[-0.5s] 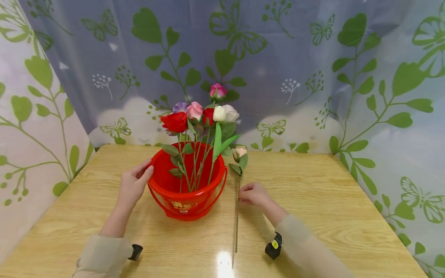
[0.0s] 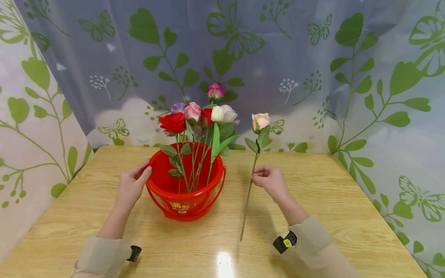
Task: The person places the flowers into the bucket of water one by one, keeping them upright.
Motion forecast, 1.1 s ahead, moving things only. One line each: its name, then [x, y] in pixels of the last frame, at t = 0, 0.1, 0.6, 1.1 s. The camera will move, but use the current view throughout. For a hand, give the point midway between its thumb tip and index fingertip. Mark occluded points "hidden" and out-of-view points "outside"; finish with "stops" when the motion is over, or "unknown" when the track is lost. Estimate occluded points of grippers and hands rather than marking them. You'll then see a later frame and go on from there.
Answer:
peach rose with long stem: [253, 168] [254, 164] [252, 130] hidden
right hand: [252, 174] [252, 171] [245, 145] unknown

